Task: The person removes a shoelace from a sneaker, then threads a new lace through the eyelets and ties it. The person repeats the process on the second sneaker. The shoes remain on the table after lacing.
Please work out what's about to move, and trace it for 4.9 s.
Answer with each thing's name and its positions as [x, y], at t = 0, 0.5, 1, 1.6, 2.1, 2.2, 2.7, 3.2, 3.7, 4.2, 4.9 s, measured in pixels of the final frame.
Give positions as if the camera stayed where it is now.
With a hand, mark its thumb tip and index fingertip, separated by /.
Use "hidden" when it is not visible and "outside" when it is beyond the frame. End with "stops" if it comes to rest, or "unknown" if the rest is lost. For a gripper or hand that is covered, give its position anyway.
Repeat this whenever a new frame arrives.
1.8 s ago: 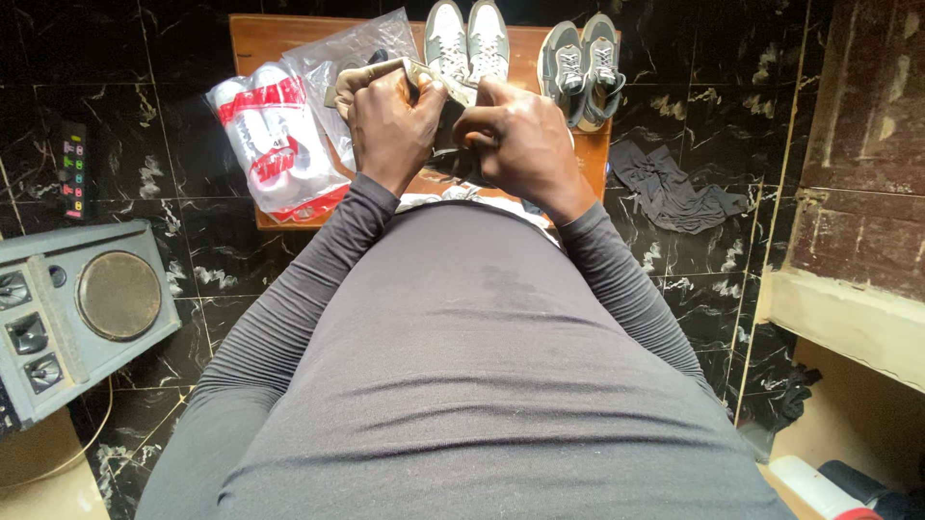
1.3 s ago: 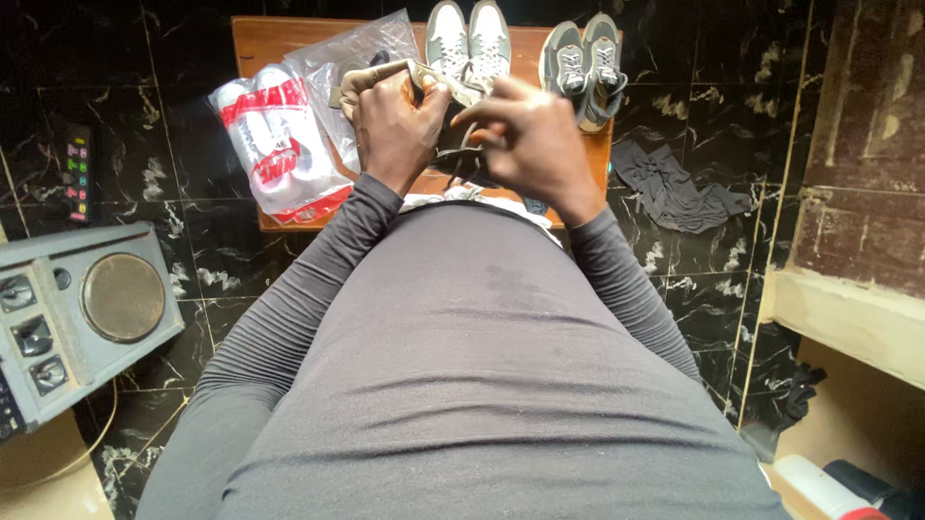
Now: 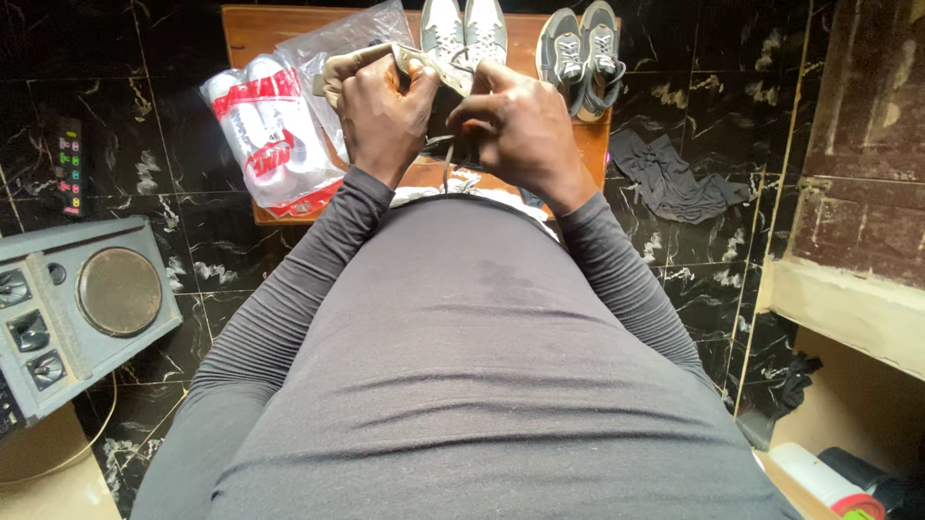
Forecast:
beige sneaker: [444, 105] [443, 108] [454, 123] [447, 104] [446, 104] [446, 103] [467, 98] [476, 111] [472, 116] [464, 112] [465, 120]
beige shoelace: [452, 142] [454, 130] [508, 94] [475, 108] [469, 119] [469, 119] [476, 122] [487, 128] [493, 109] [483, 101] [481, 115]
left hand: [425, 73]/[420, 88] [414, 81]/[417, 76] [424, 81]/[417, 98] [400, 60]/[403, 83] [410, 68]/[400, 95] [409, 68]/[401, 95] [442, 82]/[452, 84] [471, 109]/[477, 76] [445, 81]/[452, 75] stops
right hand: [466, 127]/[456, 125] [468, 119]/[448, 112] [579, 17]/[581, 15] [514, 88]/[510, 84] [479, 100]/[492, 107] [484, 102]/[496, 108] [501, 96]/[521, 104] [506, 102]/[521, 112] [504, 93]/[503, 87] [475, 98]/[481, 97] [483, 120]/[491, 118]

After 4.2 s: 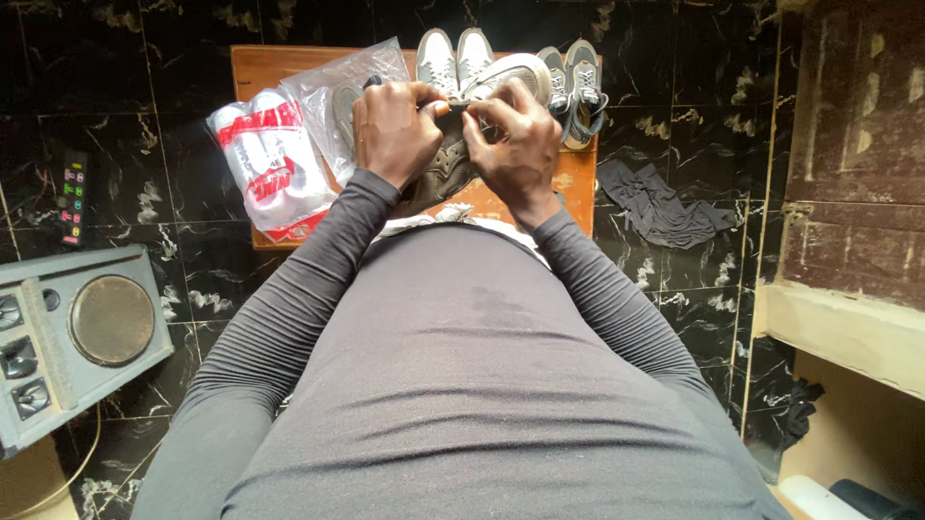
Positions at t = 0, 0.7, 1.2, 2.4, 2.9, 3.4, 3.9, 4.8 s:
beige sneaker: [457, 133] [458, 139] [456, 128] [457, 128] [458, 125] [458, 123] [457, 121] [463, 115]
beige shoelace: [474, 121] [472, 133] [467, 127] [476, 153] [477, 158] [477, 163] [478, 164] [469, 165]
right hand: [466, 119]/[472, 117] [474, 137]/[481, 136] [472, 136]/[479, 131] [467, 127]/[471, 122] [465, 124]/[470, 117] [465, 125]/[469, 121] [463, 126]/[468, 118] [472, 135]/[474, 127]

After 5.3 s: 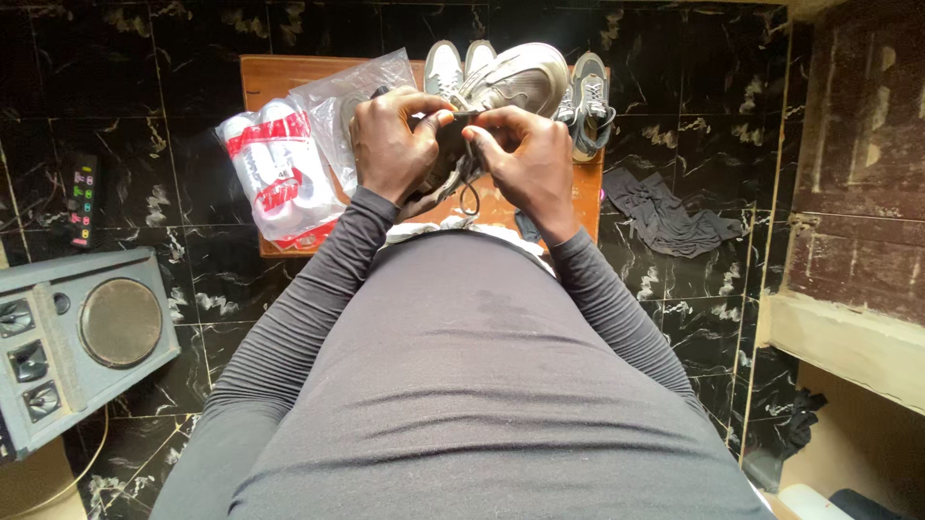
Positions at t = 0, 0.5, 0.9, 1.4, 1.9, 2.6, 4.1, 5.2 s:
beige sneaker: [465, 123] [464, 124] [464, 124] [464, 120] [463, 127] [466, 122] [427, 92] [467, 123]
beige shoelace: [470, 170] [466, 157] [470, 159] [468, 158] [475, 155] [470, 164] [461, 145] [476, 137]
left hand: [438, 113]/[442, 104] [440, 114]/[443, 106] [439, 113]/[443, 105] [437, 109]/[440, 101] [438, 114]/[444, 107] [442, 112]/[443, 104] [385, 81]/[385, 75] [436, 98]/[427, 82]
right hand: [473, 128]/[476, 122] [478, 156]/[476, 154] [472, 161]/[475, 162] [469, 165]/[470, 161] [477, 153]/[476, 155] [468, 133]/[469, 132] [514, 178]/[508, 172] [520, 117]/[522, 110]

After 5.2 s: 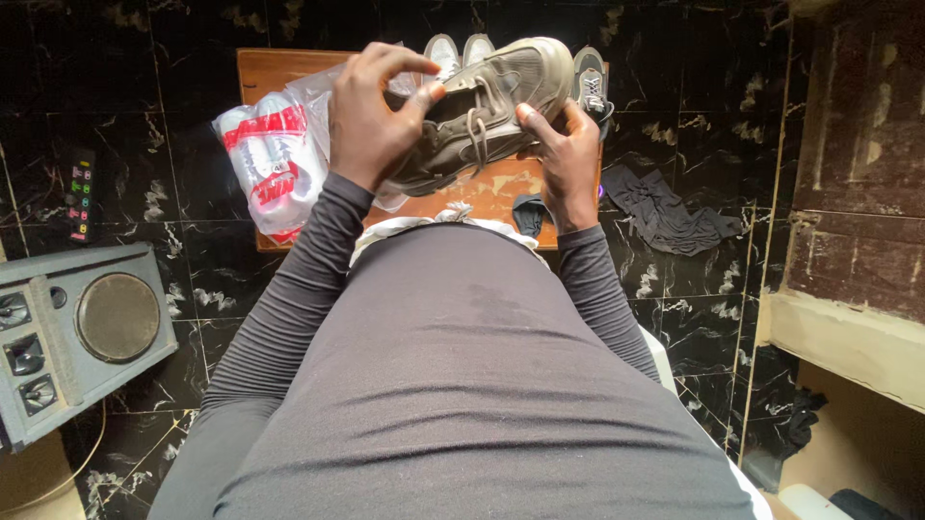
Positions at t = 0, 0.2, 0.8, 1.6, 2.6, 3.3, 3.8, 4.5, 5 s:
beige sneaker: [470, 116] [479, 120] [467, 128] [455, 130] [460, 142] [461, 137] [460, 136] [459, 143] [457, 145]
beige shoelace: [478, 130] [483, 131] [476, 139] [463, 145] [479, 152] [474, 154] [471, 156] [468, 162] [466, 162]
left hand: [438, 90]/[429, 73] [448, 130]/[433, 107] [467, 156]/[431, 116] [436, 145]/[425, 139] [440, 150]/[444, 148] [437, 149]/[433, 151] [434, 147]/[438, 148] [441, 152]/[435, 151] [436, 154]/[431, 152]
right hand: [523, 109]/[525, 103] [532, 114]/[534, 110] [525, 135]/[521, 133] [559, 103]/[563, 92] [501, 119]/[496, 121] [497, 127]/[488, 123] [495, 137]/[486, 133] [488, 133]/[492, 128] [485, 135]/[483, 138]

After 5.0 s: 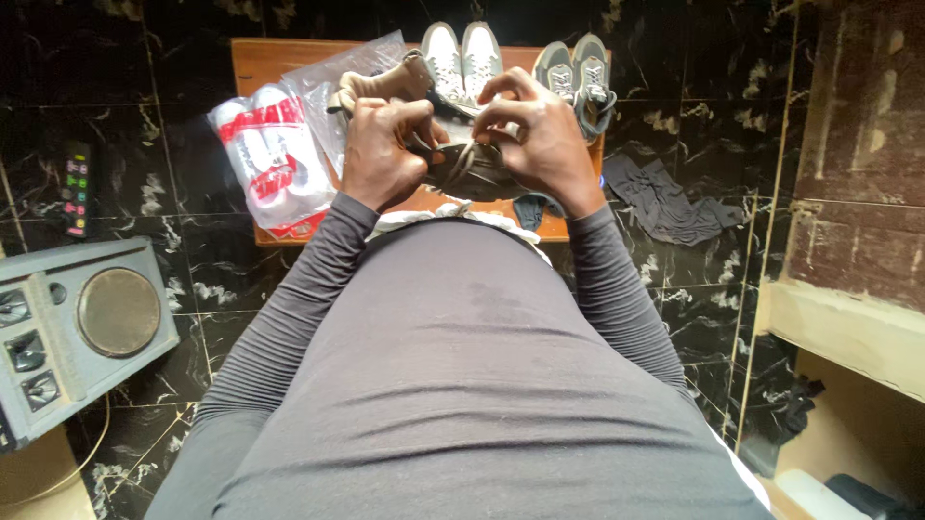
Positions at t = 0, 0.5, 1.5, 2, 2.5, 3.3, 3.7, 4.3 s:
right hand: [484, 130]/[482, 133] [485, 137]/[470, 116] [490, 133]/[485, 135] [495, 136]/[487, 139] [477, 150]/[467, 124] [508, 109]/[489, 108] [489, 125]/[478, 131] [494, 110]/[490, 112]

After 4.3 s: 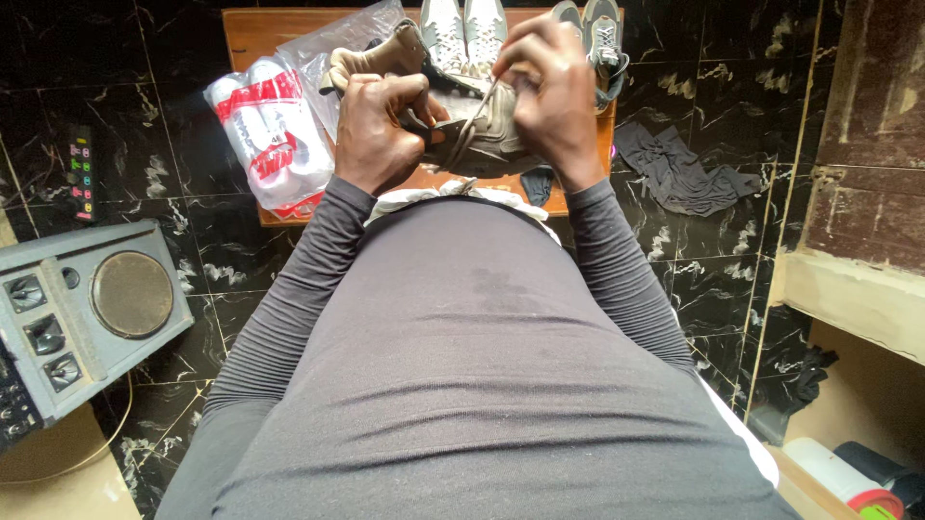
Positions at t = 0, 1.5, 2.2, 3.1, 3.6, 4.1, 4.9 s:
right hand: [497, 75]/[492, 77] [493, 88]/[486, 94] [488, 99]/[482, 96] [494, 87]/[492, 85] [500, 80]/[494, 82] [501, 85]/[496, 92] [490, 109]/[488, 108]

